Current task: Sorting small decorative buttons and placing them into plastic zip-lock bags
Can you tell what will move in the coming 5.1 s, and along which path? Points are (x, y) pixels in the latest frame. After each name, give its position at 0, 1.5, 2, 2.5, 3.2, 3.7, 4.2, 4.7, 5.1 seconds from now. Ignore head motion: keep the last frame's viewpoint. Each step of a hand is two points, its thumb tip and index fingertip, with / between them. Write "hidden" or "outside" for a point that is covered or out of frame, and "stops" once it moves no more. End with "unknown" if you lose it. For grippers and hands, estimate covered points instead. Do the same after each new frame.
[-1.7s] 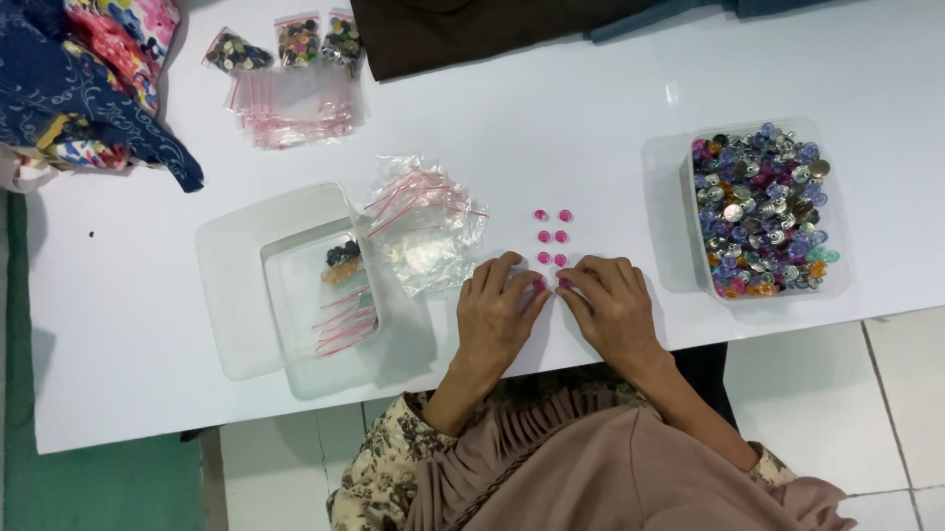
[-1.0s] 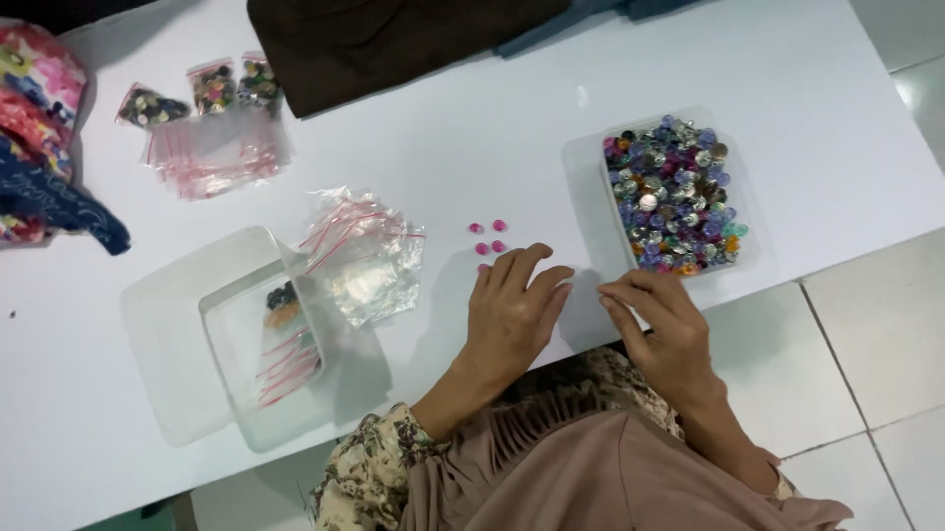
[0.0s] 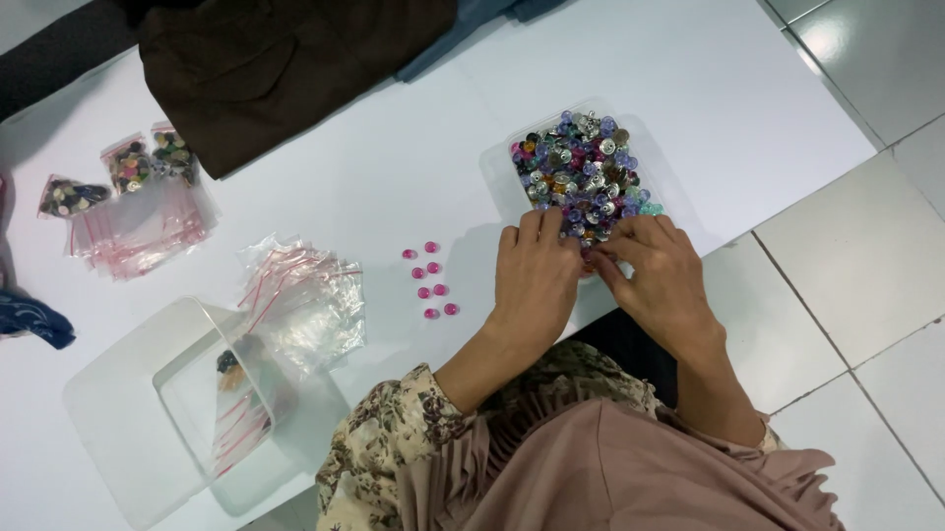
pink button: (586, 263) (418, 233) (406, 234) (423, 233) (423, 233) (423, 233) (423, 233) (414, 235) (400, 250)
pink button: hidden hidden hidden hidden hidden (593, 215) (427, 235) (415, 243) (419, 246)
left hand: (563, 254)/(560, 259) (406, 241)/(407, 234) (395, 240)/(397, 236) (502, 244)/(504, 234) (582, 237)/(583, 225) (553, 240)/(551, 226) (397, 251)/(400, 238) (406, 248)/(405, 238) (390, 268)/(387, 253)
right hand: (593, 253)/(601, 252) (429, 228)/(432, 225) (415, 241)/(412, 234) (527, 243)/(528, 230) (615, 230)/(613, 220) (596, 219)/(601, 201) (435, 238)/(428, 229) (423, 243)/(414, 235) (421, 242)/(410, 233)

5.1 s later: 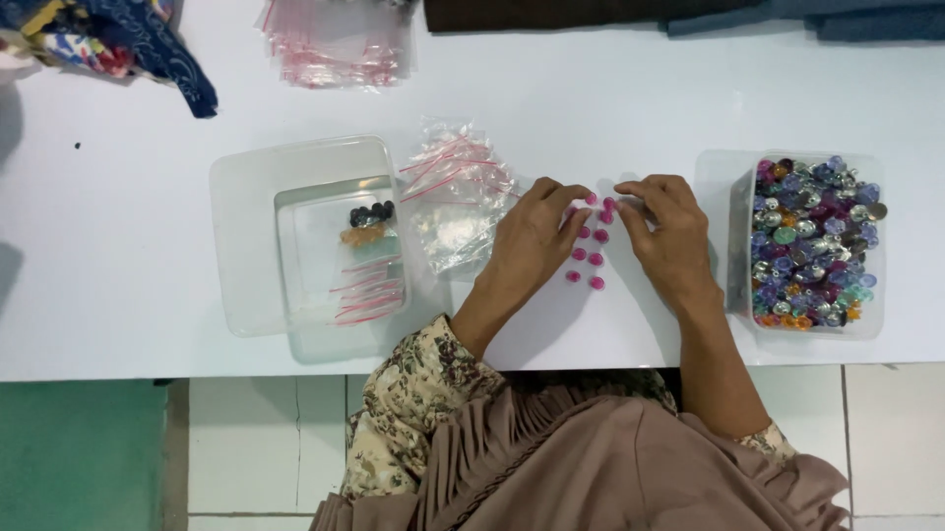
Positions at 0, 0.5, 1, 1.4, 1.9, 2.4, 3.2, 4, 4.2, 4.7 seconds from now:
small clear zip-lock bag: hidden (447, 221) (441, 229) (517, 277) (603, 177) (596, 172) (587, 181) (574, 167) (576, 169) (586, 179)
pink button: (591, 199) (591, 199) (591, 199) (591, 199) (591, 199) hidden hidden hidden hidden (622, 181)
pink button: (610, 204) (610, 204) (610, 204) (610, 204) (610, 204) hidden hidden hidden hidden (627, 182)
left hand: (583, 212)/(584, 196) (483, 305)/(487, 292) (476, 315)/(485, 306) (529, 275)/(532, 277) (607, 178)/(605, 176) (590, 174)/(591, 169) (612, 211)/(611, 154) (599, 193)/(591, 137) (601, 193)/(592, 138) (608, 205)/(603, 150)
right hand: (621, 203)/(618, 188) (465, 242)/(471, 217) (468, 238)/(473, 234) (550, 300)/(542, 297) (652, 182)/(648, 161) (588, 195)/(599, 185) (608, 197)/(602, 185) (591, 199)/(594, 192) (596, 196)/(601, 186) (620, 183)/(625, 168)

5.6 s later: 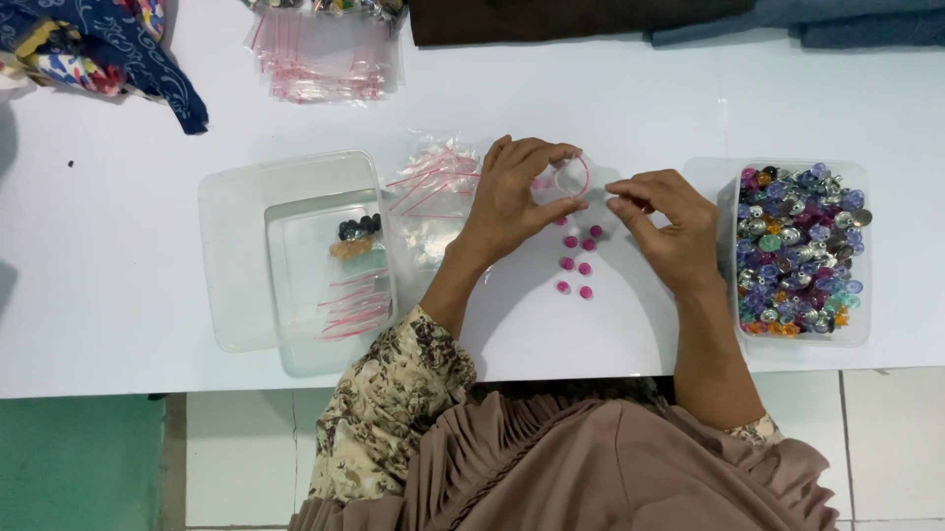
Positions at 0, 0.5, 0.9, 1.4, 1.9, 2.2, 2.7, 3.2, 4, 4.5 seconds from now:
small clear zip-lock bag: (561, 178) (558, 175) (559, 177) (565, 183) (577, 188) (576, 190) (570, 187) (563, 180) (574, 188) (583, 199)
pink button: (570, 240) (570, 240) (570, 240) (570, 240) (570, 240) (570, 240) (570, 240) (571, 242) (621, 202) hidden
pink button: (588, 245) (588, 245) (588, 245) (588, 245) (588, 245) (588, 245) (588, 245) (601, 230) (626, 203) hidden
pink button: (561, 221) (561, 221) (562, 224) (620, 183) (621, 188) (618, 190) hidden hidden hidden hidden
pink button: (595, 232) (605, 216) (614, 202) (625, 183) (625, 188) (623, 190) hidden hidden hidden hidden
left hand: (584, 203)/(575, 151) (581, 201)/(571, 147) (581, 201)/(572, 147) (588, 207)/(580, 153) (593, 215)/(588, 163) (594, 216)/(591, 164) (590, 212)/(585, 159) (585, 202)/(574, 149) (593, 212)/(585, 160) (604, 226)/(599, 173)
right hand: (608, 198)/(610, 185) (586, 227)/(578, 206) (573, 229)/(567, 222) (621, 183)/(621, 173) (623, 188)/(619, 171) (620, 192)/(617, 172) (627, 190)/(628, 172) (570, 253)/(575, 240) (614, 206)/(620, 186) (613, 202)/(617, 186)

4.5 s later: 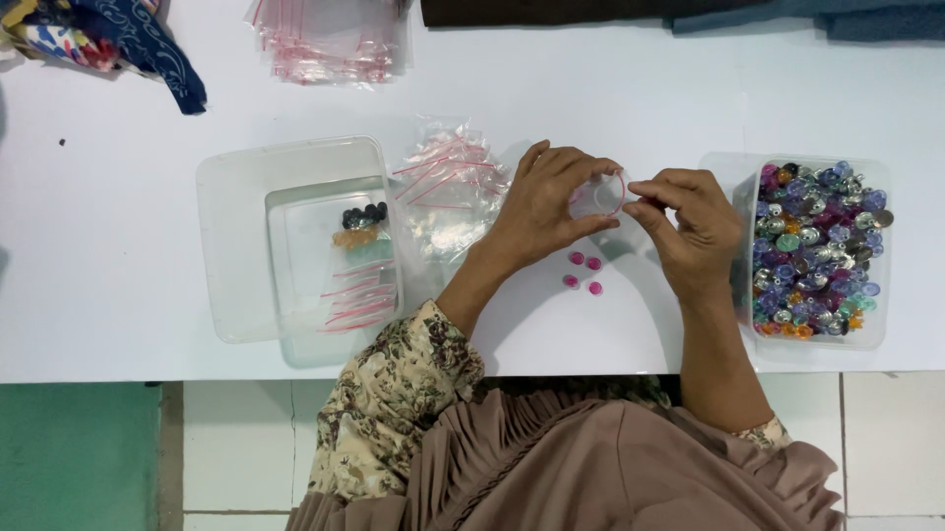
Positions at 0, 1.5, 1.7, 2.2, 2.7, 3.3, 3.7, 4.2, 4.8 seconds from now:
pink button: (570, 280) (570, 280) (570, 280) (570, 280) (570, 280) (556, 291) (647, 195) (625, 193) hidden
pink button: (595, 288) (595, 288) (595, 288) (595, 288) (595, 288) (627, 237) (653, 197) (638, 197) hidden
pink button: (576, 258) (609, 239) (637, 211) hidden hidden hidden hidden hidden hidden
pink button: (594, 263) (616, 240) (644, 212) hidden hidden hidden hidden hidden hidden
right hand: (631, 198)/(636, 181) (606, 245)/(608, 229) (635, 215)/(639, 200) (621, 196)/(625, 177) (626, 243)/(626, 223) (550, 297)/(546, 284) (638, 201)/(647, 180) (627, 198)/(635, 176) (642, 195)/(645, 177)

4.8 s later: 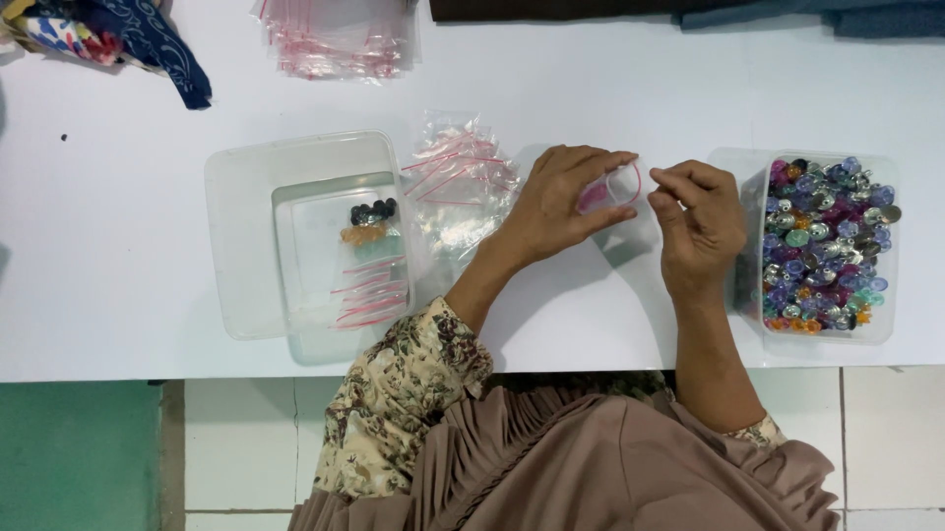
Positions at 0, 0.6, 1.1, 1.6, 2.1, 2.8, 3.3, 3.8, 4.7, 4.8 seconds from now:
small clear zip-lock bag: (610, 187) (617, 192) (652, 170) (661, 181) (656, 166) (634, 164) (642, 167) (657, 172) stops
left hand: (634, 212)/(633, 156) (619, 165)/(653, 167) (637, 218)/(640, 157) (631, 202)/(630, 184) (628, 195)/(629, 185) (627, 189)/(619, 189) (627, 187)/(623, 187) (634, 190)/(633, 175) (635, 199)/(628, 192) (636, 197)/(631, 193)
right hand: (657, 188)/(659, 170) (622, 200)/(628, 191) (633, 190)/(633, 192) (653, 180)/(647, 182) (655, 183)/(637, 189) (647, 189)/(642, 185) (646, 189)/(643, 188) (651, 189)/(652, 193) (639, 196)/(643, 185) (639, 195)/(644, 188)

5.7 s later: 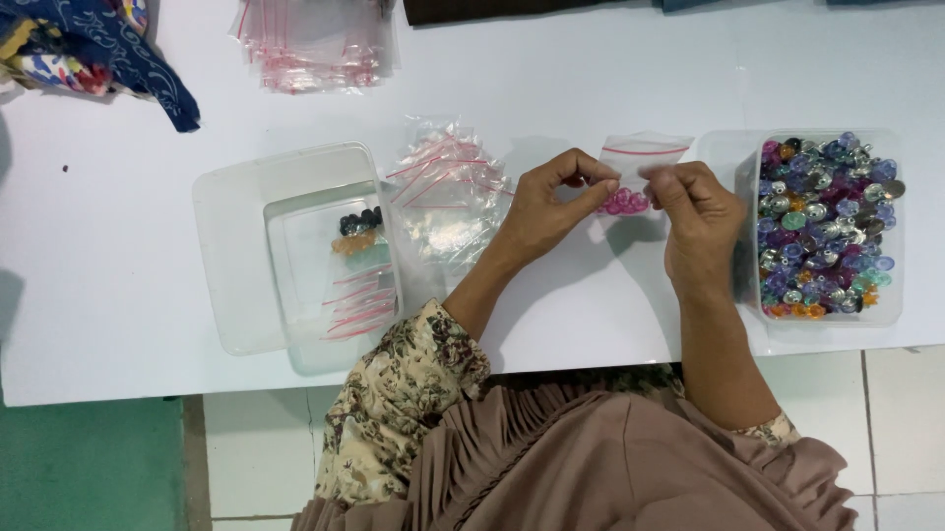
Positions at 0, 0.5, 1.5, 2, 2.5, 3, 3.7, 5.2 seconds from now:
small clear zip-lock bag: (639, 174) (633, 177) (638, 190) (642, 190) (642, 186) (633, 188) (629, 189) (628, 201)
left hand: (618, 185)/(613, 177) (612, 183)/(613, 176) (624, 194)/(623, 186) (629, 200)/(627, 191) (632, 201)/(630, 179) (627, 198)/(618, 189) (626, 201)/(618, 193) (626, 197)/(625, 186)
right hand: (655, 171)/(647, 180) (618, 187)/(622, 196) (632, 181)/(636, 179) (634, 185)/(642, 175) (653, 177)/(658, 172) (639, 182)/(647, 177) (658, 175)/(655, 184) (635, 189)/(636, 184)

